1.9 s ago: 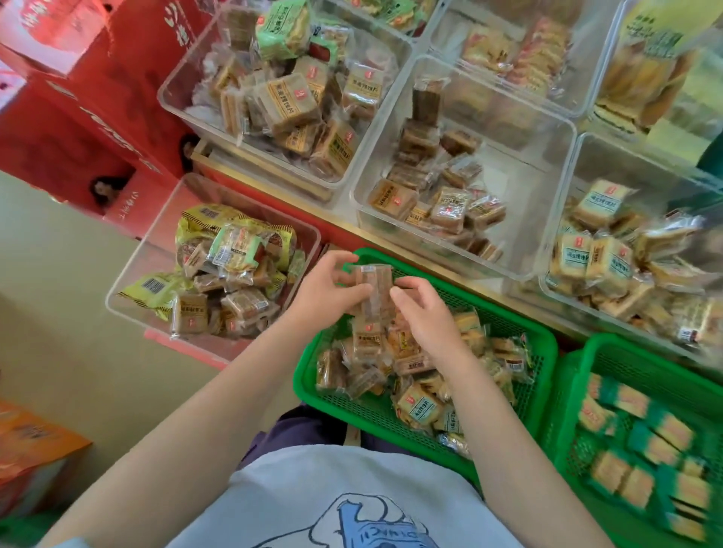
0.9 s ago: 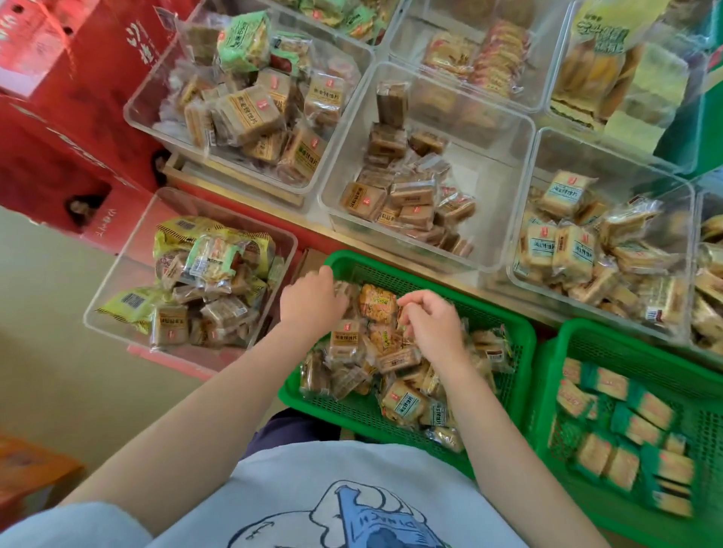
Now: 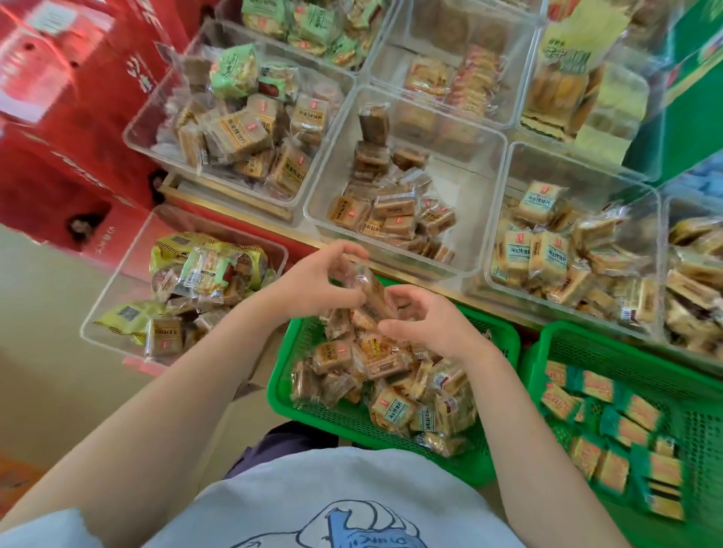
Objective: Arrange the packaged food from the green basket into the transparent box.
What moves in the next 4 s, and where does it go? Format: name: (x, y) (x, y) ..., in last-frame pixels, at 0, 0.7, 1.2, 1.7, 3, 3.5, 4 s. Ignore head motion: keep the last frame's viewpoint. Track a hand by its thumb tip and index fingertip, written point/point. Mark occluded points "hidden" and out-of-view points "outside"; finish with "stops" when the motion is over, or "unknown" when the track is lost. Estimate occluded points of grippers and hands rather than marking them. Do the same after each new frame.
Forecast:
brown cracker packet: (371, 292) (388, 224) stops
brown cracker packet: (332, 356) (332, 356) (332, 356) (339, 355) (436, 216) stops
brown cracker packet: (304, 381) (304, 381) (304, 381) (304, 381) (310, 381) (321, 383) (388, 282)
left hand: (365, 297)/(371, 257) (350, 285)/(354, 227) (338, 350)/(324, 327) (330, 373)/(319, 352) (322, 371)/(320, 334) (317, 391)/(316, 359) (342, 260)/(351, 273)
right hand: (376, 323)/(383, 290) (410, 244)/(415, 218) (380, 350)/(394, 323) (382, 356)/(393, 331) (400, 325)/(392, 328) (370, 335)/(363, 338) (387, 289)/(389, 286)

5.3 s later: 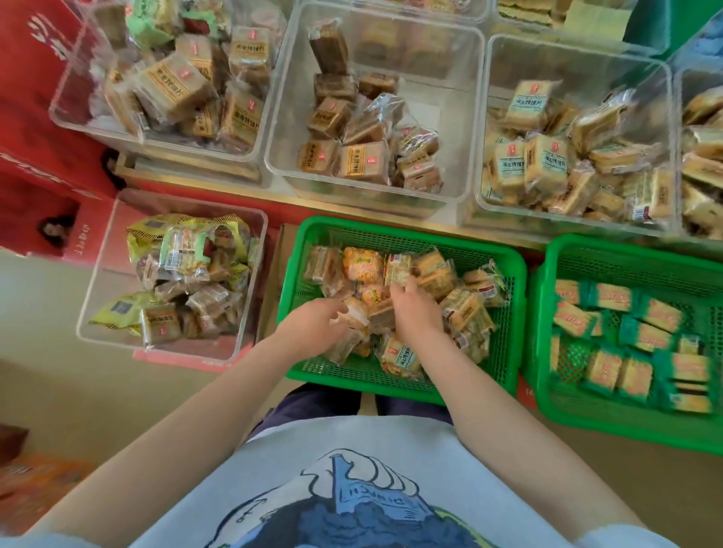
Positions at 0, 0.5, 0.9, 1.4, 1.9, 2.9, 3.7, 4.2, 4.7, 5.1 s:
brown cracker packet: (382, 316) (377, 315) (401, 133) (347, 116) stops
brown cracker packet: (321, 266) (321, 266) (321, 266) (321, 266) (321, 266) (321, 266) (343, 220) (338, 155) stops
left hand: (346, 319)/(346, 306) (342, 285)/(347, 272) (336, 216)/(319, 159) (293, 223)/(284, 197) (331, 276)/(303, 259) (321, 280)/(315, 300) (296, 186)/(308, 197) (317, 223)/(314, 160) (317, 311)/(316, 302) (358, 343)/(331, 320)
right hand: (414, 315)/(398, 286) (392, 318)/(387, 311) (410, 128)/(411, 107) (374, 192)/(363, 192) (369, 280)/(359, 285) (357, 283)/(348, 288) (342, 211)/(349, 218) (368, 152)/(370, 141) (365, 311)/(367, 313) (371, 318)/(370, 320)

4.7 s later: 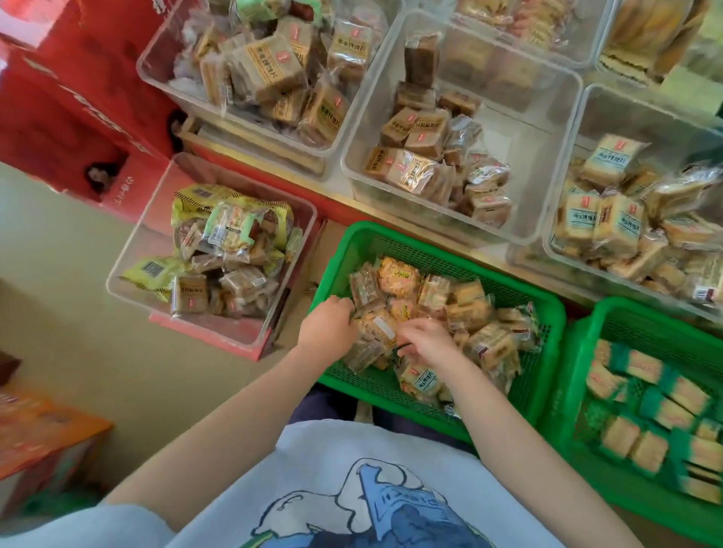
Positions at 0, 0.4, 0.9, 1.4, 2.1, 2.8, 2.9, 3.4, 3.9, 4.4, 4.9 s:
brown cracker packet: (363, 355) (375, 350) (422, 257) (464, 173) (465, 195) stops
brown cracker packet: (365, 287) (365, 287) (365, 287) (365, 287) (365, 287) (384, 279) (407, 267) (479, 235) (473, 148) stops
left hand: (350, 319)/(349, 309) (380, 358)/(358, 329) (428, 250)/(414, 229) (395, 246)/(399, 181) (341, 308)/(329, 260) (357, 290)/(356, 245) (391, 282)/(403, 237) (480, 197)/(466, 188) (407, 256)/(421, 192) (437, 317)/(445, 281) (442, 332)/(444, 326)
right hand: (397, 329)/(398, 331) (402, 338)/(400, 340) (427, 274)/(434, 257) (458, 199)/(462, 189) (389, 295)/(392, 283) (397, 277)/(381, 283) (416, 270)/(386, 275) (497, 225)/(486, 225) (486, 171)/(492, 168) (479, 336)/(486, 330) (478, 350)/(489, 324)

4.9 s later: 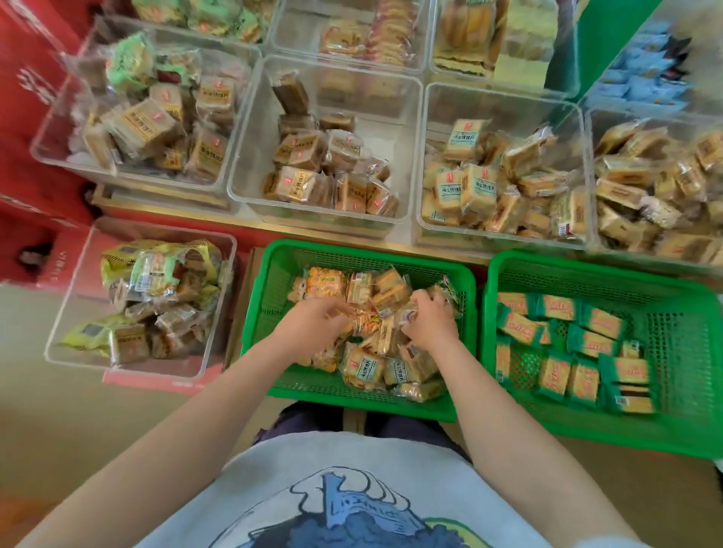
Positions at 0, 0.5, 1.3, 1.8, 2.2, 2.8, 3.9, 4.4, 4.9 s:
teal-label cracker packet: (411, 315) (460, 295) (513, 177) stops
teal-label cracker packet: hidden (437, 332) (437, 332) (420, 317) (465, 273) (438, 143) stops
teal-label cracker packet: hidden hidden hidden hidden (397, 294) (397, 294) (425, 283) (446, 240) (475, 175)
left hand: (347, 313)/(352, 309) (472, 283)/(470, 276) (409, 266)/(404, 211) (391, 270)/(393, 214) (381, 270)/(391, 213) (388, 270)/(394, 211) (385, 267)/(394, 214) (443, 227)/(435, 221) (397, 249)/(385, 199)
right hand: (404, 327)/(410, 301) (486, 279)/(467, 294) (493, 251)/(485, 252) (406, 328)/(431, 304) (484, 262)/(458, 255) (477, 180)/(460, 192) (435, 276)/(444, 286) (440, 259)/(457, 242) (488, 182)/(479, 193)

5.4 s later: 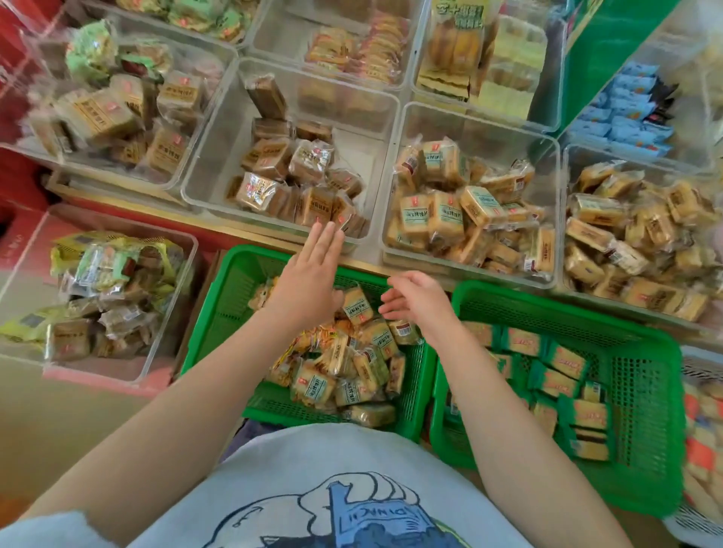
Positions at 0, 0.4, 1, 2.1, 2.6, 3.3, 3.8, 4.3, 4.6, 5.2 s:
teal-label cracker packet: (357, 305) (353, 303) (372, 304) (408, 222) stops
teal-label cracker packet: hidden hidden hidden (399, 323) (386, 314) (406, 283) (425, 180) stops
teal-label cracker packet: (378, 338) (378, 338) (378, 338) (378, 338) (378, 338) (378, 338) (378, 338) (385, 338) (376, 335) (424, 266)
left hand: (345, 285)/(336, 225) (309, 317)/(307, 302) (331, 277)/(330, 244) (346, 329)/(346, 308) (345, 333)/(340, 302) (396, 270)/(390, 286) (350, 295)/(345, 238) (325, 346)/(323, 304) (342, 331)/(337, 312) (385, 254)/(377, 231)
right hand: (393, 283)/(389, 286) (349, 313)/(365, 304) (391, 295)/(387, 294) (408, 339)/(417, 314) (384, 316)/(398, 306) (419, 280)/(407, 288) (421, 239)/(413, 243) (361, 375)/(381, 344) (379, 335)/(374, 333) (443, 275)/(443, 266)

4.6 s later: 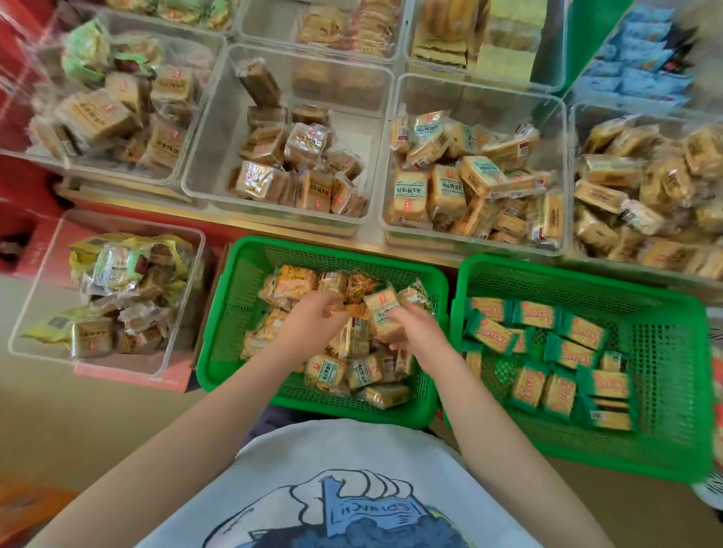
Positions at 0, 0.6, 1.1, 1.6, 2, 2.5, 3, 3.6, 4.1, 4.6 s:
teal-label cracker packet: (384, 313) (425, 238) (456, 165) (450, 143) stops
teal-label cracker packet: (354, 338) (354, 338) (354, 338) (354, 338) (352, 329) (392, 301) (440, 188) (426, 137) (451, 155) (451, 155)
left hand: (349, 309)/(344, 292) (385, 228)/(376, 206) (363, 269)/(358, 209) (344, 263)/(343, 231) (314, 338)/(312, 313) (383, 285)/(378, 267) (392, 220)/(378, 182) (390, 232)/(378, 189) (391, 236)/(380, 190) (326, 332)/(328, 313)
right hand: (387, 312)/(383, 311) (446, 245)/(446, 236) (456, 205)/(464, 176) (404, 257)/(394, 257) (341, 337)/(366, 315) (406, 291)/(385, 296) (432, 212)/(443, 167) (425, 150)/(425, 133) (419, 190)/(416, 172) (377, 378)/(374, 354)

